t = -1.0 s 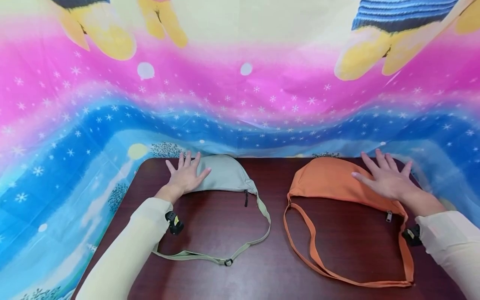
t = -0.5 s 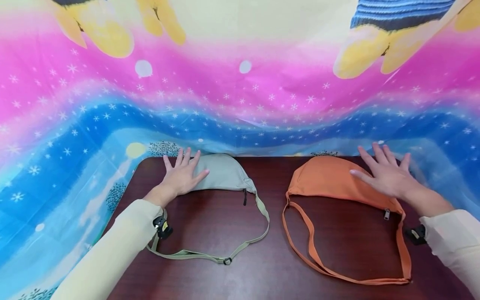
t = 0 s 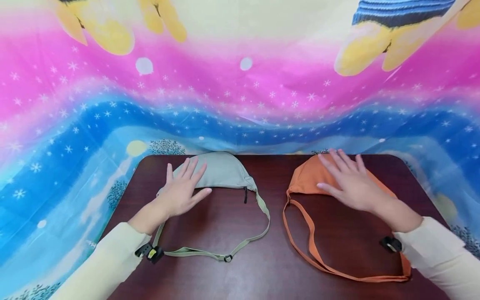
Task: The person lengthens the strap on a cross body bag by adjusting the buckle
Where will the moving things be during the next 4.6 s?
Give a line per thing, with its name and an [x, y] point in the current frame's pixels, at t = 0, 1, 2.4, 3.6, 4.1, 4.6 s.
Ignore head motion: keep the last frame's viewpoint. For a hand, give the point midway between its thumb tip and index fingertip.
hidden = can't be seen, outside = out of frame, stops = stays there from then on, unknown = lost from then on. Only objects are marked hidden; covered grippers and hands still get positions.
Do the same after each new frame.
left hand: [210, 179] [220, 242] [219, 230] [220, 217] [221, 218] [225, 215]
right hand: [321, 170] [246, 234] [232, 229] [233, 219] [232, 215] [232, 211]

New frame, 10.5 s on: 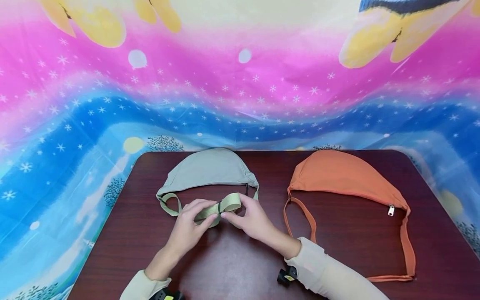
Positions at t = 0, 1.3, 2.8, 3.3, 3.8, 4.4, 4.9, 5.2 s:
left hand: [218, 211] [219, 214] [214, 216] [210, 214] [209, 215] stops
right hand: [225, 210] [222, 208] [231, 211] [240, 209] [241, 204] [225, 214] [229, 214] [234, 214]

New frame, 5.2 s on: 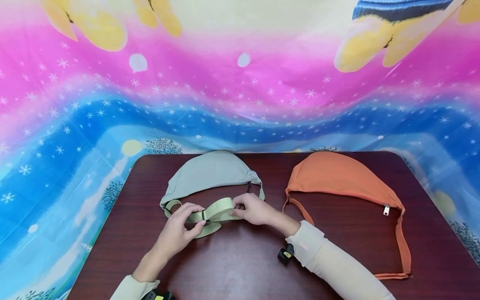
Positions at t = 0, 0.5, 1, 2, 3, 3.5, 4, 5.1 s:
left hand: [206, 217] [204, 218] [205, 218] [182, 215] [189, 214] [202, 210] [207, 210] [198, 212]
right hand: [233, 215] [244, 210] [250, 211] [278, 193] [249, 228] [219, 214] [210, 211] [209, 208]

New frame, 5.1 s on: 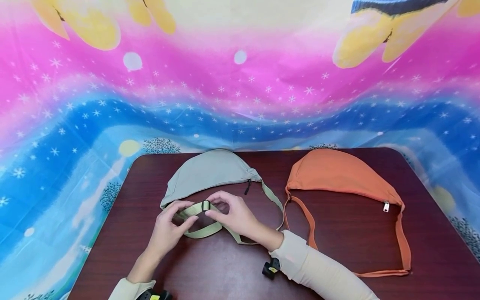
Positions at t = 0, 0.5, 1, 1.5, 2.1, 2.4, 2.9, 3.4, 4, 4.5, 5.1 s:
left hand: [196, 212] [194, 209] [198, 212] [194, 213] [193, 211] [191, 212] [188, 212] [189, 213] [186, 215] [187, 213] [180, 219]
right hand: [207, 209] [206, 209] [203, 210] [202, 210] [196, 211] [195, 211] [194, 212] [191, 214] [193, 212] [190, 215] [188, 215]

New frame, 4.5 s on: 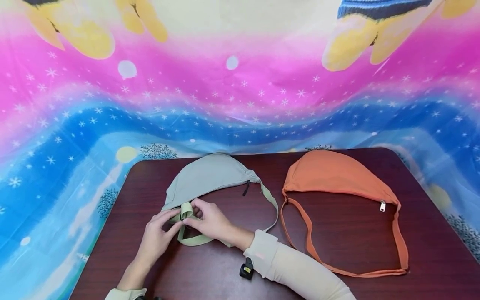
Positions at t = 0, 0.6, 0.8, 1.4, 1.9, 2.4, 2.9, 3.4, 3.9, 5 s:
left hand: [184, 217] [177, 223] [179, 222] [178, 221] [178, 220] [180, 221] [179, 222] [176, 221] [176, 222] [170, 228]
right hand: [186, 219] [185, 219] [184, 219] [182, 220] [183, 222] [184, 222] [183, 222] [188, 222] [189, 222] [219, 230]

